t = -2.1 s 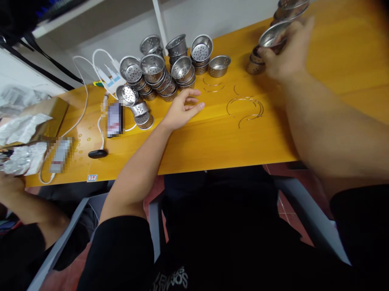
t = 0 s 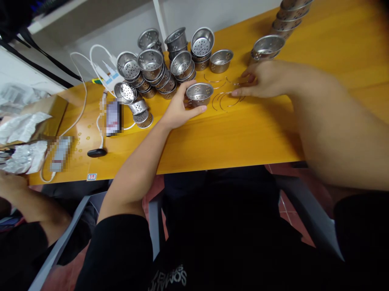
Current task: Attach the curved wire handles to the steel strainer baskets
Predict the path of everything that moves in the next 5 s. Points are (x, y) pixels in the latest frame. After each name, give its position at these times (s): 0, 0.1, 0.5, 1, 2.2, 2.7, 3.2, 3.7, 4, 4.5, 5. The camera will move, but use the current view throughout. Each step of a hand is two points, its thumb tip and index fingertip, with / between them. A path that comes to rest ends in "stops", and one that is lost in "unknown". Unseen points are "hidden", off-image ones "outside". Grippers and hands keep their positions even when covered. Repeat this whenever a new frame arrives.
curved wire handle: hidden hidden (233, 95) (228, 92) (219, 82) (207, 87) (203, 91) (201, 97) (201, 98) (202, 98) (197, 94)
left hand: (206, 109)/(197, 82) (206, 109)/(197, 83) (206, 110)/(197, 82) (206, 109)/(196, 81) (202, 110)/(193, 81) (210, 114)/(200, 83) (213, 115)/(201, 86) (206, 109)/(201, 89) (208, 113)/(201, 89) (208, 113)/(200, 89) (205, 111)/(197, 83)

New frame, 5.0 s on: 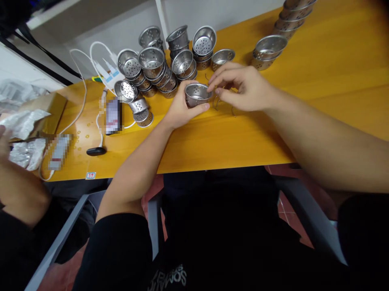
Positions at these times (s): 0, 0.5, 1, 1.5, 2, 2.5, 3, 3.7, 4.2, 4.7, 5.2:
perforated steel strainer basket: (198, 95) (199, 98) (220, 58) (224, 48) (226, 52) (229, 50) stops
perforated steel strainer basket: (269, 47) (269, 47) (269, 47) (270, 46) (270, 46) (270, 45) (287, 20) (201, 93) (198, 93) stops
left hand: (206, 111)/(198, 83) (207, 114)/(199, 86) (204, 103)/(194, 76) (203, 101)/(196, 81) (203, 104)/(198, 83) (203, 104)/(199, 85) (202, 105)/(199, 87) (207, 109)/(199, 79) stops
right hand: (208, 99)/(209, 96) (209, 110)/(203, 105) (226, 73)/(226, 65) (224, 56)/(232, 53) (233, 58)/(240, 41) (256, 63)/(267, 42) (266, 48)/outside (225, 105)/(213, 85) (232, 95)/(227, 95) (233, 106)/(238, 102) (245, 94)/(242, 93)

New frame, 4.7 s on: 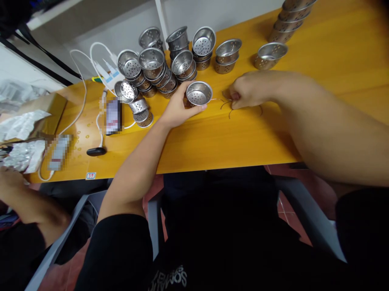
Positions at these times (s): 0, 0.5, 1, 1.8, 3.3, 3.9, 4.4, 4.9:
curved wire handle: hidden hidden hidden (227, 105) (203, 94) (201, 96) stops
left hand: (205, 109)/(197, 83) (204, 110)/(197, 83) (204, 111)/(197, 84) (205, 112)/(199, 87) (211, 114)/(200, 82) (212, 119)/(201, 87) (213, 115)/(202, 89) (209, 116)/(200, 90)
right hand: (232, 106)/(237, 102) (245, 95)/(242, 93) unknown

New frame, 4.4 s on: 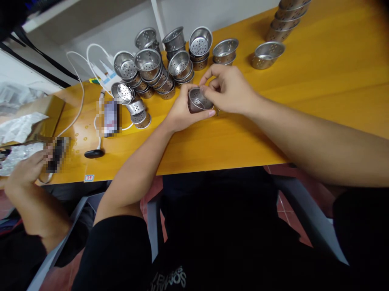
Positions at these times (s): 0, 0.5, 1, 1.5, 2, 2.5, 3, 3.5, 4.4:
perforated steel strainer basket: (199, 99) (196, 99) (195, 99) (193, 95) (192, 96) (191, 95) (189, 95) (191, 95) (230, 39)
left hand: (210, 116)/(199, 90) (207, 116)/(198, 90) (205, 115)/(197, 91) (203, 110)/(192, 85) (203, 111)/(192, 85) (202, 109)/(191, 82) (202, 108)/(189, 83) (202, 111)/(192, 81) (200, 104)/(192, 81)
right hand: (195, 94)/(203, 90) (200, 99)/(207, 93) (195, 103)/(207, 95) (199, 95)/(201, 83) (200, 106)/(197, 89) (200, 110)/(196, 89) (202, 106)/(196, 95) (200, 114)/(192, 102) (231, 54)/(233, 45)

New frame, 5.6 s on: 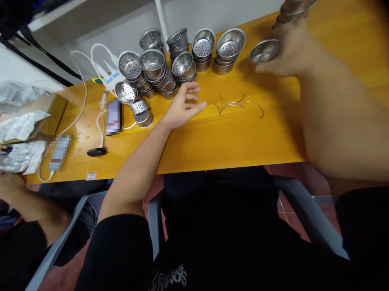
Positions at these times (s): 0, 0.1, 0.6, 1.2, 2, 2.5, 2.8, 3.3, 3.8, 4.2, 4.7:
perforated steel strainer basket: (255, 55) (253, 55) (205, 95) (203, 95) (206, 100) (198, 90) (197, 92) (201, 92) (200, 94) (199, 95) (197, 95)
curved wire handle: hidden hidden hidden hidden (222, 102) (221, 78) (210, 76) (205, 83) (203, 86) (200, 91) (198, 96)
left hand: (203, 106)/(198, 86) (203, 108)/(198, 86) (208, 114)/(202, 83) (206, 113)/(199, 85) (208, 118)/(206, 93) (201, 105)/(194, 76) (201, 106)/(196, 79) (207, 108)/(198, 78) (210, 111)/(199, 78) (208, 107)/(201, 87) (204, 111)/(199, 84)

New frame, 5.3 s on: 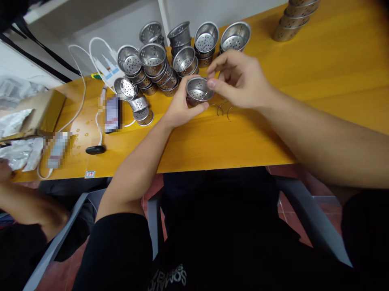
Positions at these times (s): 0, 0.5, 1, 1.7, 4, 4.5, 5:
perforated steel strainer basket: (199, 91) (197, 89) (199, 86) (210, 70) stops
perforated steel strainer basket: hidden hidden hidden hidden (218, 48) (199, 90) (196, 87)
perforated steel strainer basket: hidden hidden hidden hidden (230, 24) (239, 51) (255, 68)
left hand: (205, 106)/(199, 73) (203, 105)/(198, 72) (204, 100)/(195, 69) (204, 101)/(197, 82) (208, 104)/(199, 70) (204, 104)/(195, 75) (202, 103)/(192, 75)
right hand: (204, 87)/(208, 78) (206, 102)/(200, 95) (209, 97)/(210, 89) (221, 77)/(219, 71) (208, 64)/(238, 48) (224, 75)/(243, 66) (244, 84)/(254, 60)

